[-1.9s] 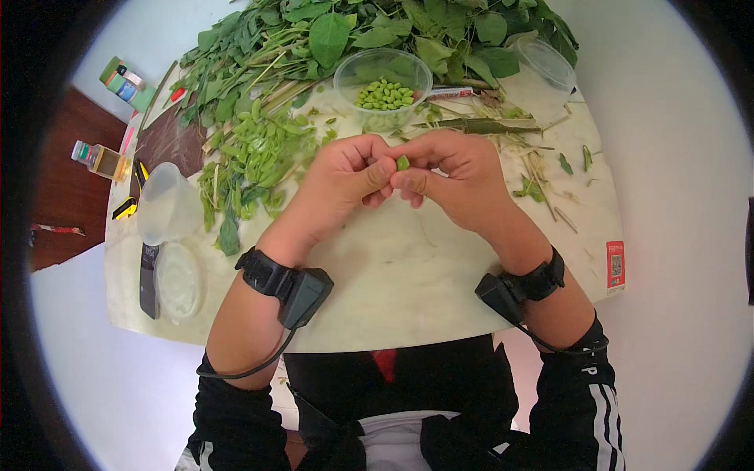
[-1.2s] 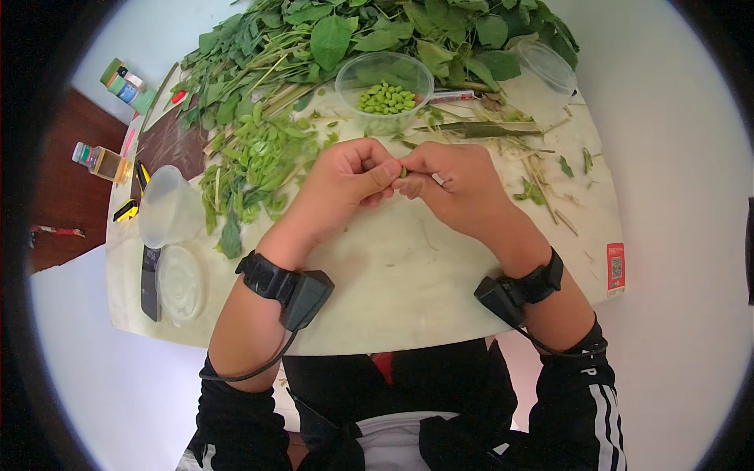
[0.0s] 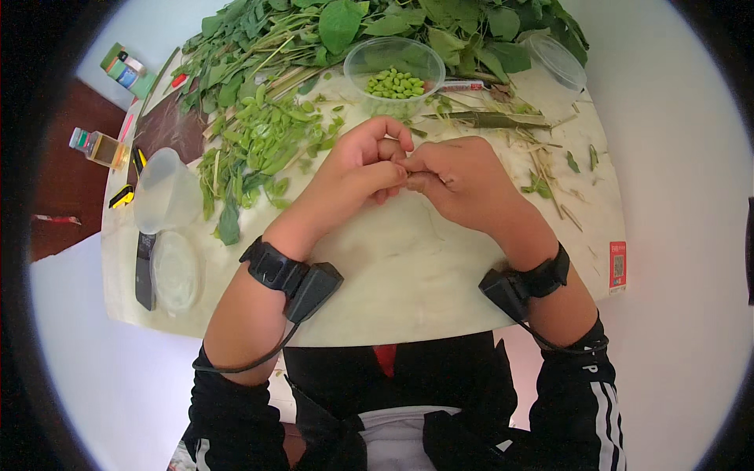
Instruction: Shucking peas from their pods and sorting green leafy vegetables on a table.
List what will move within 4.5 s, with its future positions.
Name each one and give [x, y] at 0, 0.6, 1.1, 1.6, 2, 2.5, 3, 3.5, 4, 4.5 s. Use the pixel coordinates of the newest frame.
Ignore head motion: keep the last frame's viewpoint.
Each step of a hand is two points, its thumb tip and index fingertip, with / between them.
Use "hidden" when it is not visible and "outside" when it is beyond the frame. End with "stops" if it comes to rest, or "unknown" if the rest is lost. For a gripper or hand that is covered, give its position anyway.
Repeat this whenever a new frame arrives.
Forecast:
small green pea pod: [402, 163] [396, 165] [398, 167] [400, 162] [400, 163] [401, 164] [401, 166] [404, 147] hidden hidden
left hand: [404, 171]/[408, 149] [392, 160]/[397, 142] [393, 161]/[397, 142] [394, 155]/[400, 139] [397, 158]/[405, 145] [401, 165]/[407, 137] [392, 154]/[395, 129] [402, 141]/[396, 125] [291, 101]/[272, 91] [313, 101]/[302, 95]
right hand: [406, 184]/[406, 172] [398, 176]/[394, 156] [401, 175]/[400, 160] [405, 168]/[400, 152] [403, 176]/[404, 162] [410, 177]/[409, 168] [411, 167]/[406, 151] [410, 154]/[402, 139] [415, 152]/[397, 129] [483, 148]/[475, 135]

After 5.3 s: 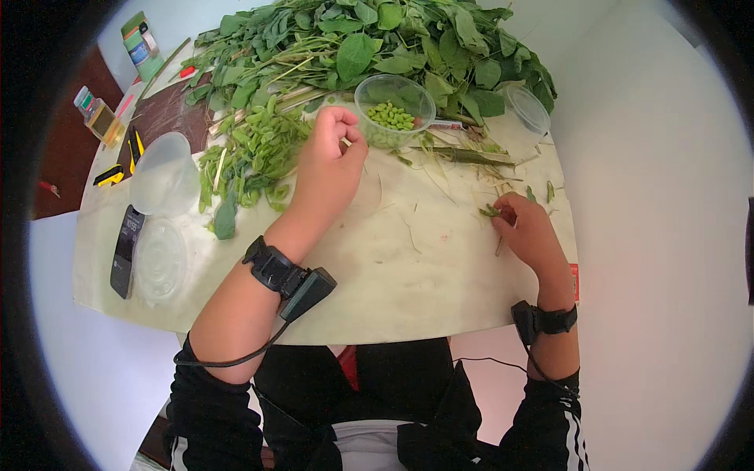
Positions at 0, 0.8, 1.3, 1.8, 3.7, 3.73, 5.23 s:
green pea pod: [490, 212] [394, 179] [390, 175] [396, 166] hidden hidden [404, 182]
left hand: [359, 146]/[352, 122] [395, 183]/[389, 171] [383, 173]/[380, 164] [379, 170]/[374, 144] [388, 190]/[388, 166] [386, 189]/[385, 166] [357, 125]/[344, 107]
right hand: [497, 220]/[502, 212] [396, 193]/[398, 181] [392, 195]/[392, 172] [398, 178]/[402, 166] [403, 205]/[406, 202] [403, 203]/[405, 200] [396, 193]/[397, 180]

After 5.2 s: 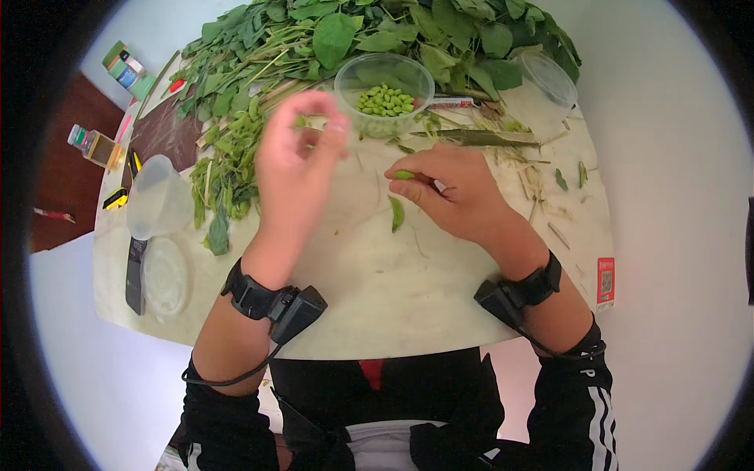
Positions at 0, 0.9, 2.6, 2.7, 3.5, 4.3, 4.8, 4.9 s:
left hand: [337, 118]/[323, 98] [361, 132]/[356, 131] [377, 145]/[372, 143] [377, 143]/[372, 144] [380, 146]/[375, 146] [382, 147]/[375, 144] [387, 153]/[378, 145] [391, 154]/[380, 146]
right hand: [395, 189]/[395, 175] [403, 174]/[412, 177] [438, 242]/[425, 233] [438, 241]/[426, 233] [430, 249]/[417, 230] [408, 231]/[397, 167] [412, 187]/[408, 157] [417, 170]/[415, 152]

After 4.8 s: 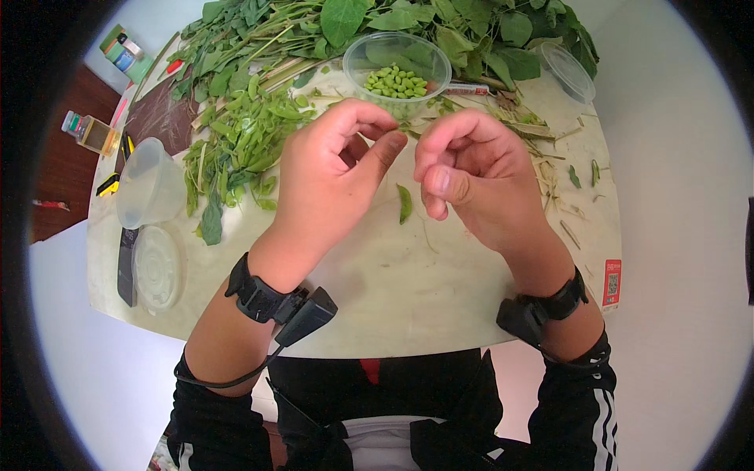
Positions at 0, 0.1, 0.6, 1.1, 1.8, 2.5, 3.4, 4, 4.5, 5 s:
green pea pod: hidden hidden [413, 146] [414, 144] [396, 129] [419, 157] [424, 160] [407, 185] [408, 177] [415, 156]
left hand: [400, 138]/[390, 130] [404, 140]/[392, 130] [413, 159]/[404, 133] [416, 164]/[410, 129] [400, 147]/[389, 109] [424, 167]/[389, 118] [424, 156]/[397, 131] [401, 171]/[423, 131] [408, 152]/[407, 131] [408, 144]/[387, 104]
right hand: [429, 177]/[426, 143] [435, 159]/[433, 139] [434, 127]/[426, 142] [425, 145]/[419, 151] [431, 139]/[427, 130] [427, 166]/[426, 141] [420, 165]/[427, 161] [424, 183]/[428, 178] [422, 196]/[426, 183] [409, 168]/[430, 161]

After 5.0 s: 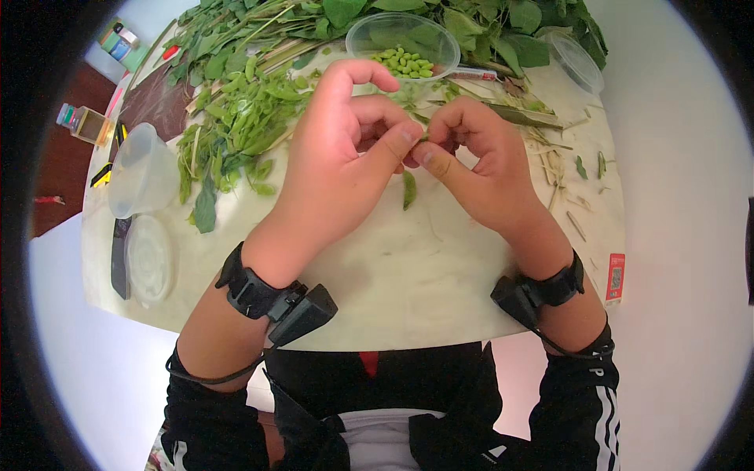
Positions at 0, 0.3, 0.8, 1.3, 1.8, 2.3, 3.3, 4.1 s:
green pea pod: [422, 139] [418, 145] [407, 144] [409, 152] [410, 162] hidden hidden hidden
curved green pea pod: [409, 190] [409, 190] [409, 190] [409, 190] [409, 190] [409, 190] [409, 190] [394, 204]
left hand: [414, 125]/[392, 84] [412, 127]/[395, 91] [406, 126]/[383, 87] [402, 132]/[381, 86] [397, 142]/[392, 126] [283, 64]/[245, 53] [311, 77]/[280, 50] [402, 195]/[415, 185]
right hand: [414, 151]/[437, 145] [419, 155]/[432, 139] [405, 154]/[406, 135] [409, 147]/[406, 141] [415, 144]/[410, 148] [459, 105]/[445, 126] unknown

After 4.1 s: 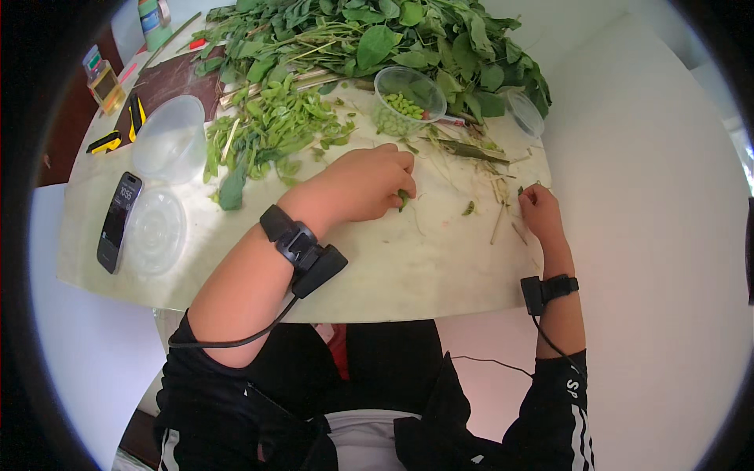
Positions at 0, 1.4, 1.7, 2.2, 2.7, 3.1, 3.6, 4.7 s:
curved green pea pod: [403, 199] [428, 170] [424, 177] [416, 189] [432, 169] [301, 77] hidden hidden
left hand: [395, 202]/[405, 194] [411, 177]/[421, 158] [413, 181]/[419, 160] [403, 189]/[399, 172] [409, 169]/[407, 159] [306, 81]/[304, 83] [292, 99]/[279, 91] [353, 124]/[344, 98]
right hand: [523, 196]/[526, 195] [421, 183]/[419, 186] [418, 188]/[420, 190] [426, 203]/[424, 201] [421, 179]/[422, 170] [425, 166]/[420, 156] [429, 177]/[428, 171] [455, 65]/[452, 25]

